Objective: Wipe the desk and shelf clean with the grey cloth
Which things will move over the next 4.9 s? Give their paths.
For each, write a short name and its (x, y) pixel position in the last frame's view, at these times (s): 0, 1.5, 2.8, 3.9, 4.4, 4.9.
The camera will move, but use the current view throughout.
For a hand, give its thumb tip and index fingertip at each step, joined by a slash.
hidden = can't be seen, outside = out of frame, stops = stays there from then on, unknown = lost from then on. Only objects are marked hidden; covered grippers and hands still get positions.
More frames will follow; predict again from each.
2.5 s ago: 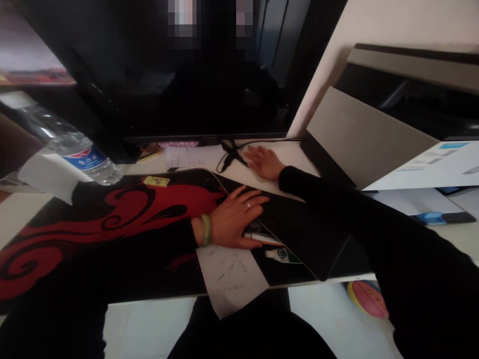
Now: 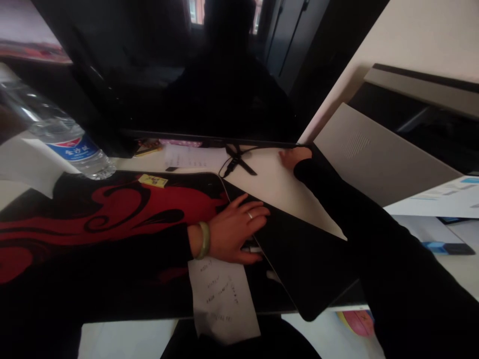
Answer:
grey cloth with blue trim: (288, 155) (293, 161) (303, 171) outside outside (471, 314)
black and red desk mat: (168, 244) (168, 237) (163, 231) (164, 229) (169, 231) (173, 225)
white and green ointment tube: (272, 276) (272, 276) (272, 276) (272, 276) (272, 276) (290, 247)
left hand: (262, 258)/(267, 227) (259, 254)/(266, 227) (250, 240)/(260, 224) (263, 228)/(263, 212) (291, 182)/(285, 164) (271, 245)/(287, 227)
right hand: (281, 151)/(289, 155) (283, 173)/(289, 161) (297, 190)/(293, 173) outside outside outside

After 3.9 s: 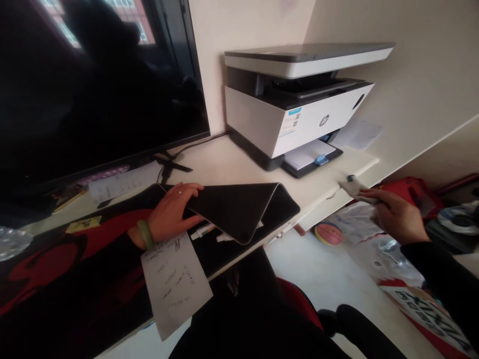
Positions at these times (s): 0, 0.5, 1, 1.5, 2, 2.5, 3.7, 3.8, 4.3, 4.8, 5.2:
grey cloth with blue trim: (358, 191) (349, 194) (336, 193) (301, 196) (300, 200) (310, 193) (368, 245) (381, 230) (287, 209) (261, 193) (262, 210)
white and green ointment tube: (228, 236) (228, 236) (235, 215) (239, 190) hidden hidden hidden hidden (234, 191) stops
left hand: (202, 212)/(198, 200) (213, 166)/(206, 155) (221, 222)/(229, 202) (242, 200)/(251, 179) (314, 176)/(327, 169) (314, 169)/(317, 168) (283, 187)/(291, 183) (281, 194)/(290, 185) (287, 217)/(286, 216) (204, 212)/(202, 179) (208, 203)/(202, 175)
right hand: (373, 206)/(359, 197) (362, 189)/(354, 179) (358, 202)/(339, 191) (309, 212)/(291, 199) (306, 209)/(291, 197) (325, 195)/(308, 191) (373, 232)/(371, 232) (375, 234)/(368, 228) (311, 192)/(293, 172) (263, 198)/(257, 193) (264, 226)/(271, 223)

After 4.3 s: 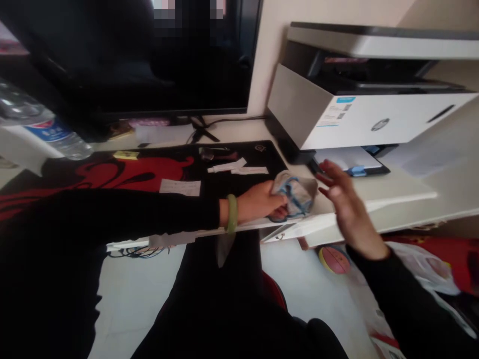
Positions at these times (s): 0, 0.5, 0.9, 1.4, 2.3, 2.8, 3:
grey cloth with blue trim: (294, 194) (272, 178) (262, 188) (253, 166) (253, 182) (260, 180) (261, 180)
dark electric shaver: (217, 155) (217, 155) (217, 155) (211, 151) (217, 154) (230, 156) (234, 154)
white and orange ointment tube: (227, 166) (227, 166) (227, 166) (227, 166) (227, 166) (234, 144) (238, 132)
white and green ointment tube: (250, 171) (250, 171) (250, 171) (250, 171) (246, 159) (254, 166) hidden
left hand: (291, 202)/(290, 201) (216, 176)/(225, 147) (222, 171)/(225, 145) (223, 144)/(220, 141) (231, 150)/(228, 148) (246, 150)/(241, 152) (246, 147)/(244, 148)
right hand: (325, 182)/(316, 162) (275, 182)/(271, 177) (266, 203)/(273, 204) (249, 168)/(253, 173) (242, 178)/(244, 166) (245, 173)/(247, 161) (246, 172)/(248, 158)

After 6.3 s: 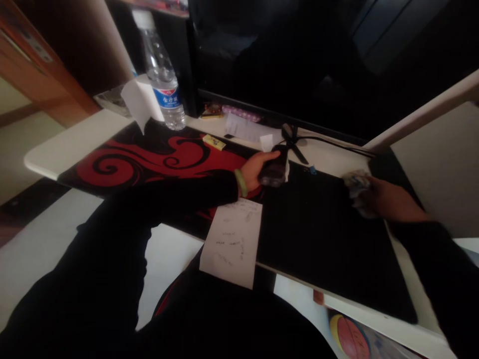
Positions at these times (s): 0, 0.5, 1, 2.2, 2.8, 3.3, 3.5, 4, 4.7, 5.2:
grey cloth with blue trim: (362, 193) (352, 212) stops
handwritten paper note: (233, 242) (233, 233) (248, 194) (248, 194) (248, 194) (248, 194) (248, 194) (248, 194) (252, 195) (259, 189)
dark electric shaver: (275, 168) (276, 160) (264, 183) (252, 190) (256, 198) (264, 197) (262, 198) (261, 197) (259, 195) (263, 191)
white and orange ointment tube: (266, 143) (264, 138) (265, 153) (251, 159) (262, 165) (258, 174) hidden hidden hidden (243, 205)
white and green ointment tube: (287, 171) hidden hidden hidden (273, 172) (278, 172) (278, 172) (278, 172) (272, 172) hidden
left hand: (283, 152)/(285, 154) (282, 140)/(281, 143) (280, 163)/(278, 164) (271, 174)/(263, 172) (257, 176)/(266, 167) (256, 164)/(262, 164) (259, 162)/(266, 157) (246, 181)/(255, 162) (257, 172)/(255, 175) (266, 179)/(267, 179)
right hand: (356, 190)/(351, 185) (249, 251)/(236, 248) (285, 196)/(287, 181) (264, 168)/(257, 174) (261, 175)/(260, 177) (270, 175)/(267, 177) (268, 176)/(266, 177) (268, 175)/(265, 177) (266, 175)/(263, 178) (269, 168)/(269, 173)

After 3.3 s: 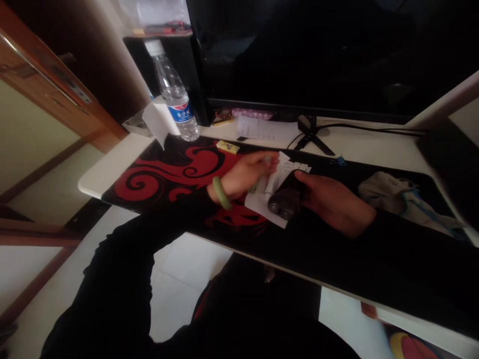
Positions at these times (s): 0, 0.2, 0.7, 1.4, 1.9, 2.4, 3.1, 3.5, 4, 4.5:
handwritten paper note: (269, 194) (269, 194) (269, 194) (273, 195) (281, 189) (283, 179) (275, 167) (279, 166) (284, 169) (285, 173)
dark electric shaver: (287, 196) (286, 197) (284, 196) (282, 195) (285, 190) (283, 175) (275, 165) (277, 164) (281, 168) (282, 173)
white and orange ointment tube: (278, 174) hidden hidden hidden (266, 208) (266, 208) (270, 195) (329, 177) (299, 164) hidden
left hand: (275, 162)/(282, 162) (277, 160)/(284, 154) (266, 181)/(272, 160) (276, 171)/(275, 174) (288, 177)/(289, 177) (290, 167)/(295, 166) (278, 157)/(279, 161) (280, 157)/(280, 156) (283, 161)/(288, 157) (282, 164)/(287, 162)

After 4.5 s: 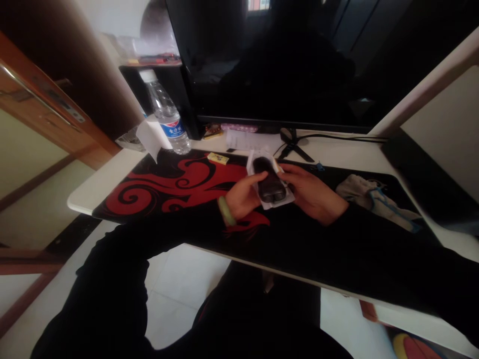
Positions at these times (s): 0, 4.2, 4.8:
grey cloth with blue trim: (374, 200) (374, 200) (341, 152)
left hand: (268, 172)/(271, 170) (289, 176)/(295, 176) (315, 159)/(316, 163)
right hand: (274, 171)/(271, 167) (367, 221)/(363, 191) (334, 158)/(338, 149)

